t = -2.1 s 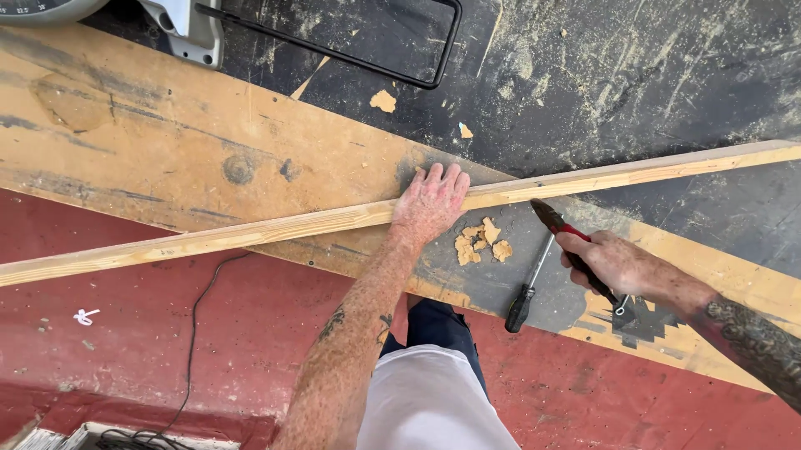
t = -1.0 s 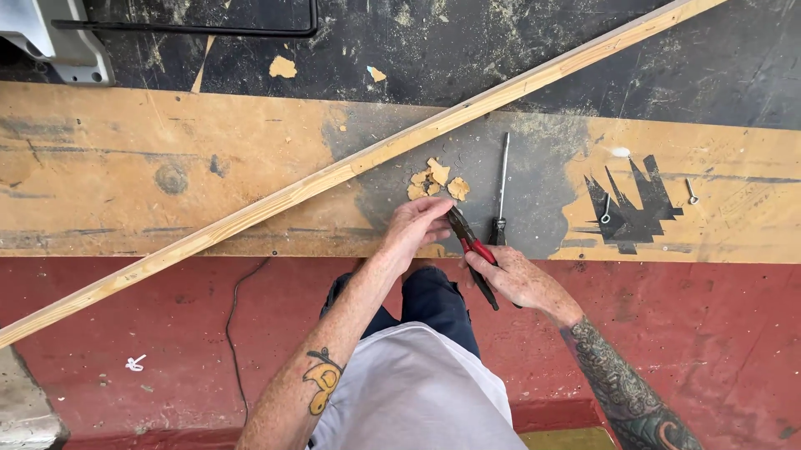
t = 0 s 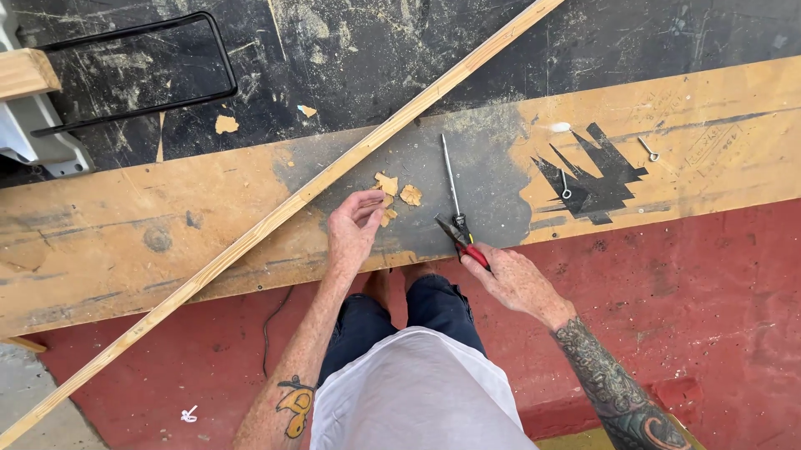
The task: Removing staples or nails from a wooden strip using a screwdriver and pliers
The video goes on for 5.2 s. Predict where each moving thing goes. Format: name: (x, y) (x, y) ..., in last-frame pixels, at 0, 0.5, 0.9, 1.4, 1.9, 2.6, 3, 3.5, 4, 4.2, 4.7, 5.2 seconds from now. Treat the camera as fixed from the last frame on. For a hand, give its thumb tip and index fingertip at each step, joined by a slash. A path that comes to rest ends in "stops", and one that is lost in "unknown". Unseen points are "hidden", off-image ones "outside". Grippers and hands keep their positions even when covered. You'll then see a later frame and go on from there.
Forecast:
long wooden strip: (283, 212) (270, 225) (282, 224) (324, 237) (341, 248) outside outside (412, 425) (388, 270) (431, 181) (439, 101) (425, 103)
red and black pliers: (468, 249) (518, 192) stops
left hand: (384, 212)/(382, 193) (243, 269)/(217, 251) (207, 300)/(200, 278) (242, 329)/(228, 298) (254, 402)/(229, 370) unknown
right hand: (463, 257)/(471, 262) (500, 217)/(533, 189) (360, 214)/(376, 200) (335, 234)/(347, 221) (380, 371)/(364, 299) outside outside outside (557, 231)/(533, 213) (518, 132)/(510, 125) outside outside

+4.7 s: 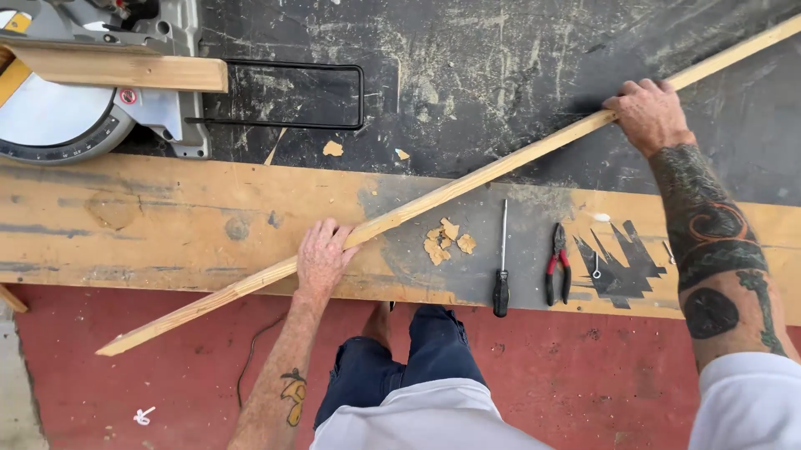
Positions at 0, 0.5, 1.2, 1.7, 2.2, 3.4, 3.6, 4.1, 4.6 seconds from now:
long wooden strip: (501, 167) (486, 165) (461, 177) (425, 194) (418, 200) (418, 201) (414, 202) stops
flathead screwdriver with black handle: (503, 264) (503, 264) (499, 262) (410, 253) (397, 247) (390, 247) (396, 248) (397, 248) (389, 247)
left hand: (359, 248)/(350, 230) (413, 216)/(400, 200) (331, 261)/(306, 234) (317, 257)/(303, 251) (324, 259)/(302, 249) (320, 262)/(302, 251) stops
right hand: (616, 109)/(602, 105) (622, 113)/(623, 103) (488, 281)/(503, 269) (429, 274)/(414, 256) (454, 260)/(403, 248) (450, 252)/(395, 246) (454, 258)/(402, 248) (445, 254)/(401, 249) (427, 263)/(395, 249)

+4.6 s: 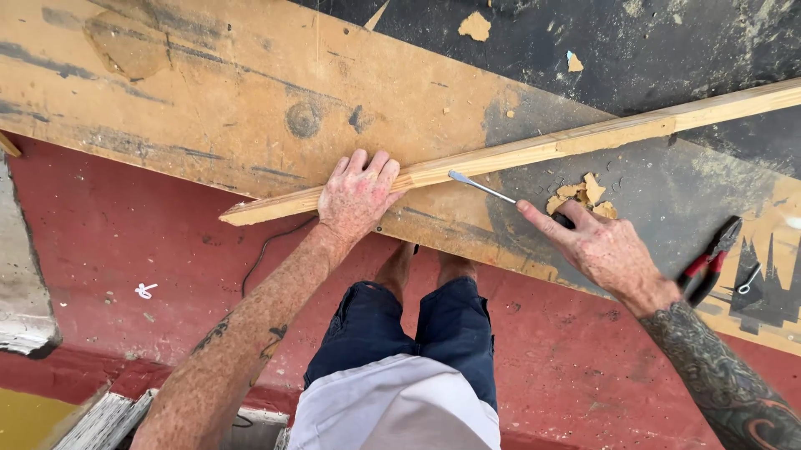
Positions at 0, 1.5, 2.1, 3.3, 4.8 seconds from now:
long wooden strip: (561, 144) (645, 124) (642, 129) (587, 142) (646, 139)
red and black pliers: (712, 257) (712, 257) (712, 257) (529, 197) (594, 260)
flathead screwdriver with black handle: (513, 201) (493, 130) (624, 247) (661, 258) (661, 258)
left hand: (402, 193)/(385, 177) (450, 171)/(444, 177) (429, 185)/(428, 175) (430, 183)/(405, 162) (453, 198)/(438, 184)
right hand: (557, 233)/(521, 206) (484, 174)/(497, 162) (611, 262)/(622, 251) (546, 212)/(562, 224) (580, 266)/(582, 304)

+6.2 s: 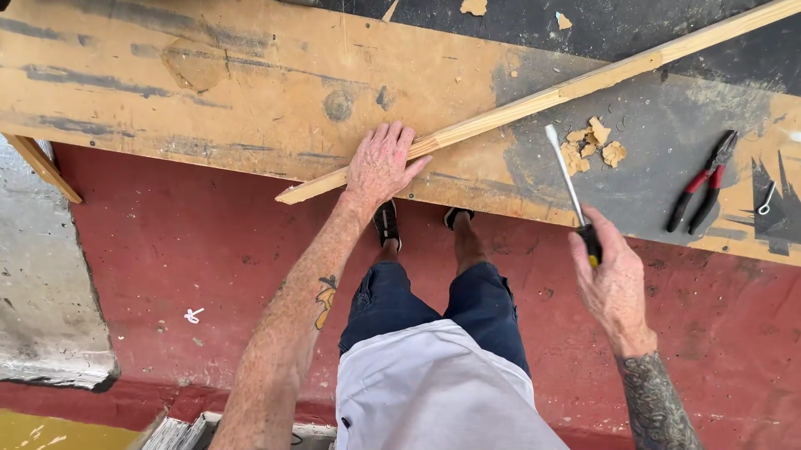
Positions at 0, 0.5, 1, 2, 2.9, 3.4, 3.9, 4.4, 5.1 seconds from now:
long wooden strip: (569, 90) (538, 103) (537, 101) (521, 108) (523, 105) (506, 110) (504, 107) (493, 112) (559, 89)
flathead screwdriver with black handle: (577, 207) (457, 210) (458, 204) (453, 202) (443, 197) (446, 194) (434, 195) (425, 187) (545, 208)
left hand: (426, 162)/(409, 142) (426, 160)/(413, 142) (424, 160)/(411, 145) (422, 158)/(409, 144) (416, 158)/(403, 146) (415, 157)/(403, 143) (417, 154)/(398, 146) (415, 153)/(395, 144) (510, 191)/(499, 166)
right hand: (577, 226)/(587, 208) (457, 246)/(463, 212) (460, 243)/(464, 210) (453, 239)/(456, 206) (438, 232)/(444, 202) (443, 229)/(449, 199) (427, 222)/(437, 195) (414, 211)/(427, 187) (528, 235)/(548, 212)

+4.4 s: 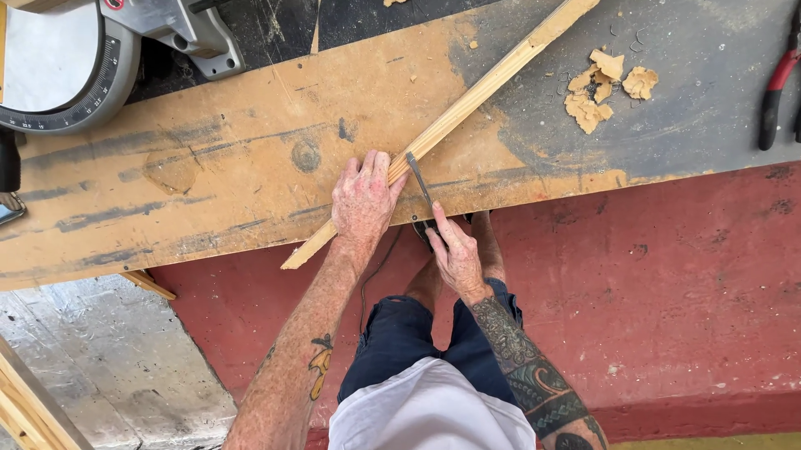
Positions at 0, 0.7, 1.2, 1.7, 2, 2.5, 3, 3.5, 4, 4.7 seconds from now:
long wooden strip: (476, 96) (535, 44) (535, 44) (535, 44) (535, 44) (505, 78) (504, 82) (511, 80) (516, 74) (485, 94)
flathead screwdriver with black handle: (431, 205) (572, 185) (621, 225) (590, 243) (566, 266) (434, 245) (442, 214) (427, 216) (440, 216) (427, 225)
left hand: (408, 173)/(384, 172) (517, 184)/(496, 159) (607, 106)/(599, 83) (555, 146)/(561, 128) (522, 173)/(532, 141) (383, 209)/(359, 198) (385, 207)/(362, 202) (383, 207)/(358, 209) stops
right hand: (429, 232)/(432, 204) (564, 222)/(577, 188) (612, 265)/(628, 227) (586, 283)/(598, 243) (565, 304)/(575, 266) (456, 283)/(438, 249) (486, 240)/(451, 215) (513, 247)/(429, 212) (474, 241)/(445, 218) (446, 253)/(430, 228)

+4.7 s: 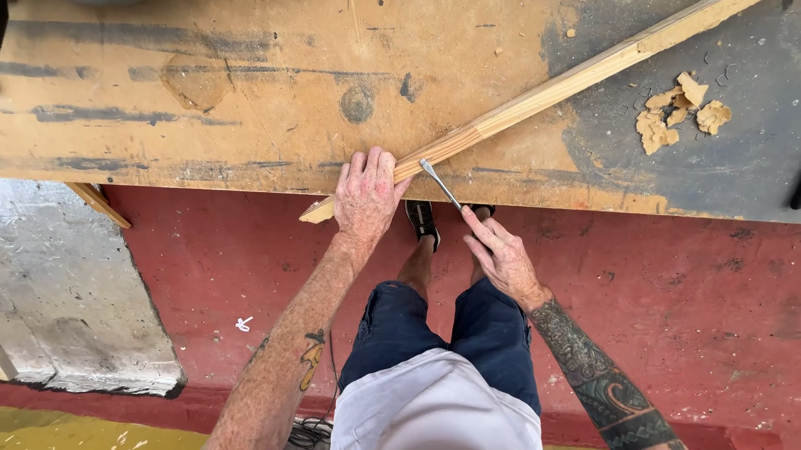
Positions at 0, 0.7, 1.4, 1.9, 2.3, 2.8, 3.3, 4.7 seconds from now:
long wooden strip: (557, 89) (567, 87) (623, 59) (582, 81) (561, 93) (556, 91) (520, 106) (631, 52)
flathead screwdriver with black handle: (458, 206) (599, 193) (608, 176) (434, 259) (420, 242) (415, 229) (409, 226) (689, 242)
left hand: (412, 177)/(389, 170) (425, 179)/(415, 167) (387, 192)/(370, 176) (387, 193)/(366, 179) (387, 193)/(375, 178) (385, 196)/(367, 183) (385, 189)/(361, 182) (655, 135)/(660, 125)
right hand: (468, 239)/(461, 210) (593, 223)/(607, 196) (603, 206)/(647, 177) (443, 300)/(440, 264) (427, 284)/(423, 248) (420, 272)/(416, 237) (415, 268)/(410, 230) (659, 274)/(704, 249)

